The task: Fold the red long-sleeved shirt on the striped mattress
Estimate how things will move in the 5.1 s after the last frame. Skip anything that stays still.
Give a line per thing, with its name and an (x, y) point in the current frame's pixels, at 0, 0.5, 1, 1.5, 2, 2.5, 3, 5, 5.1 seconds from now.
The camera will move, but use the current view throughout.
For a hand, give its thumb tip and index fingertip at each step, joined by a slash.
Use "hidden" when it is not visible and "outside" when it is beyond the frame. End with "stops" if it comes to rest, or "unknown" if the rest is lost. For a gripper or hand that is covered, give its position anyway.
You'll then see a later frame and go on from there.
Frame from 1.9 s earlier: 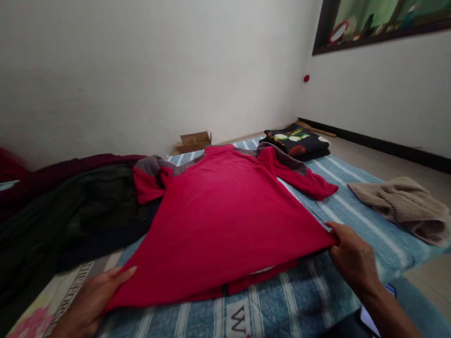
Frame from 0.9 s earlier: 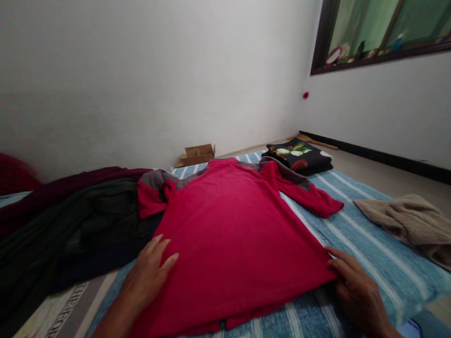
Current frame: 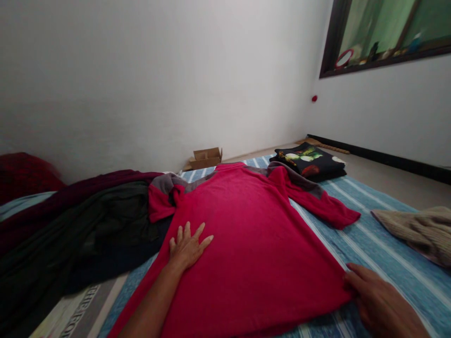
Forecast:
red long-sleeved shirt with gray panels: (233, 229) (234, 220) (234, 220) (231, 213) (229, 214) (231, 213) (232, 214) (234, 223) (234, 224)
left hand: (210, 239)/(201, 226) (206, 234)/(201, 224) (284, 214)/(279, 206) (285, 220)/(283, 207) (280, 223)/(288, 222) (278, 218)/(285, 216) (272, 217)/(278, 218) (250, 215)/(248, 216) (247, 218)/(246, 218)
right hand: (362, 295)/(341, 284) (300, 303)/(295, 285) (297, 201)/(298, 208) (291, 194)/(287, 196) (289, 195)/(287, 197) (291, 199)/(286, 199) (283, 200)/(286, 204) (286, 205)/(287, 205) (286, 205)/(287, 206)

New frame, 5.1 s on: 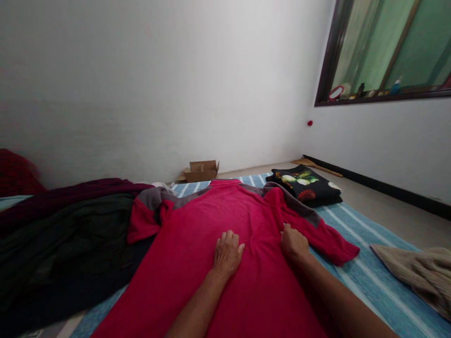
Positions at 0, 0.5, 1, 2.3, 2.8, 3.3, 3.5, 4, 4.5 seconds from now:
left hand: (240, 244)/(239, 244) (232, 245)/(235, 246) (254, 246)/(251, 234) (187, 244)/(185, 236) (165, 245)/(170, 232) unknown
right hand: (283, 232)/(284, 232) (284, 232)/(286, 234) (283, 231)/(288, 235) (267, 243)/(267, 233) (262, 250)/(266, 234) (261, 251)/(265, 234) unknown

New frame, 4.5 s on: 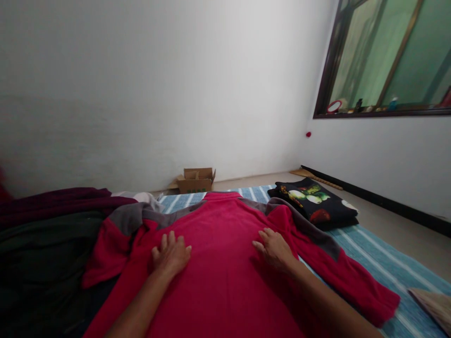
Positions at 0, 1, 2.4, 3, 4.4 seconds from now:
red long-sleeved shirt with gray panels: (218, 270) (215, 268) (217, 270) (218, 276) (221, 283)
left hand: (191, 245)/(183, 237) (262, 218)/(257, 209) (297, 271)/(290, 252) (310, 293)/(301, 266) (325, 320)/(297, 259)
right hand: (254, 241)/(258, 236) (266, 207)/(265, 207) (296, 252)/(300, 261) (306, 267)/(309, 274) outside

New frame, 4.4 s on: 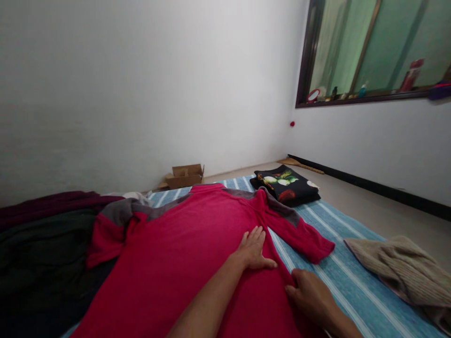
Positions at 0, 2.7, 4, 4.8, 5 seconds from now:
red long-sleeved shirt with gray panels: (204, 257) (197, 263) (187, 277) stops
left hand: (279, 269)/(265, 232) (173, 202)/(179, 202) unknown

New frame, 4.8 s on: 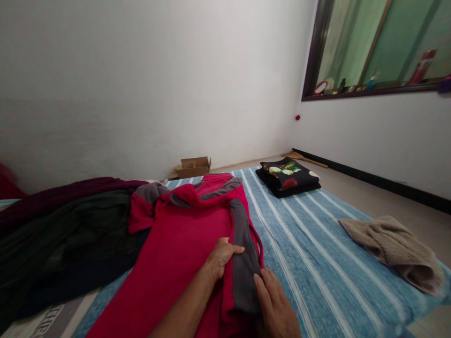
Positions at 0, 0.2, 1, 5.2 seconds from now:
left hand: (245, 250)/(244, 242) (245, 250)/(244, 242) (245, 251)/(244, 243) (234, 211)/(230, 202)

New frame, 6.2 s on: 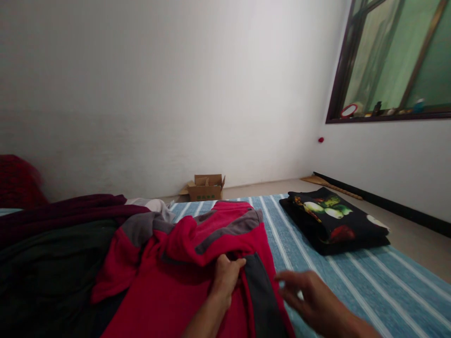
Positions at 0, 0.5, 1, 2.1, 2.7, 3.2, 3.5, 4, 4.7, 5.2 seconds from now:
red long-sleeved shirt with gray panels: (210, 284) (207, 288) (210, 296) (212, 298) (214, 294) (206, 295) (200, 295) stops
left hand: (243, 260)/(240, 254) (278, 297)/(269, 268) (282, 297)/(270, 270) (283, 294)/(269, 269) (283, 293)/(267, 266) (274, 282)/(264, 262) (278, 285)/(270, 267) (294, 310)/(285, 288) outside/(298, 303) outside/(299, 305)

